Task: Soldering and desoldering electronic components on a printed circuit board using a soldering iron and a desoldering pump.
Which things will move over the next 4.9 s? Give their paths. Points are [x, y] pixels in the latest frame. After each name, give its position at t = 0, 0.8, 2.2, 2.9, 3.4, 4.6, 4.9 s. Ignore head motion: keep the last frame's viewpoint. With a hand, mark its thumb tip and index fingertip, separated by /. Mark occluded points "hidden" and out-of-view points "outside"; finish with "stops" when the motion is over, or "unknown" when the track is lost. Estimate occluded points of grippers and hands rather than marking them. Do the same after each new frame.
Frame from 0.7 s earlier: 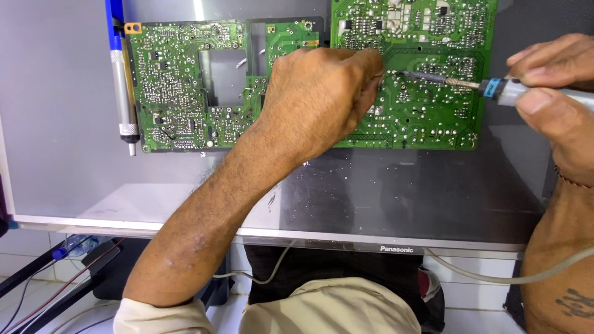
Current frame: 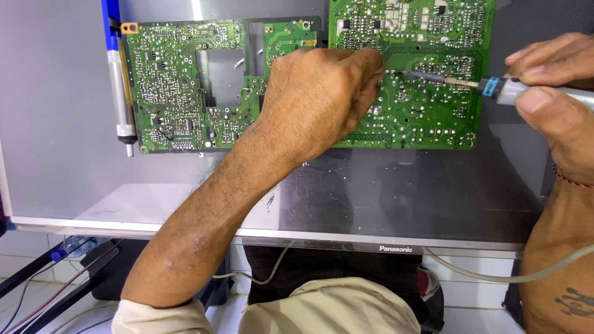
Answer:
soldering iron with grey handle: [499, 89] [501, 89] [501, 91] [505, 89] [503, 88] [520, 85] [519, 86]
thin solder wire: [388, 71] [384, 69] [376, 64] stops
left hand: [367, 75]/[368, 79] [367, 67]/[370, 67] [360, 66]/[362, 62] stops
right hand: [522, 95]/[533, 76] [523, 96]/[533, 76] [523, 98]/[534, 78] [529, 96]/[537, 76] [528, 95]/[536, 75] [553, 88]/[553, 70] [551, 89]/[552, 71]

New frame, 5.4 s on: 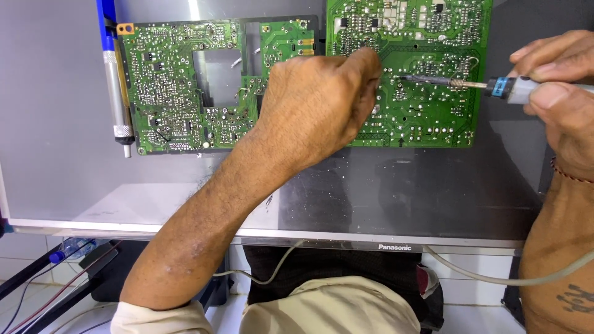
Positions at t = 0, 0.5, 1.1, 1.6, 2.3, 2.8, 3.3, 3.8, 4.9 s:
soldering iron with grey handle: [510, 88] [507, 87] [508, 88] [506, 87] [504, 89] [503, 91] [506, 90] [515, 84] [508, 75]
thin solder wire: [384, 77] [388, 78] [391, 78] [392, 78] [391, 77] [390, 77] [390, 77] [390, 72] [383, 53]
left hand: [365, 83]/[366, 75] [362, 83]/[365, 88] [364, 84]/[367, 91] [358, 87]/[363, 95] [355, 88]/[366, 96] [366, 81]/[372, 79] [369, 77]/[372, 78] [376, 76]/[373, 69] [371, 55]/[362, 53]
right hand: [540, 92]/[542, 72] [535, 91]/[540, 71] [536, 91]/[541, 72] [534, 95]/[540, 74] [531, 94]/[538, 76] [531, 96]/[538, 77] [535, 94]/[540, 74] [545, 88]/[548, 68] [533, 71]/[548, 57]

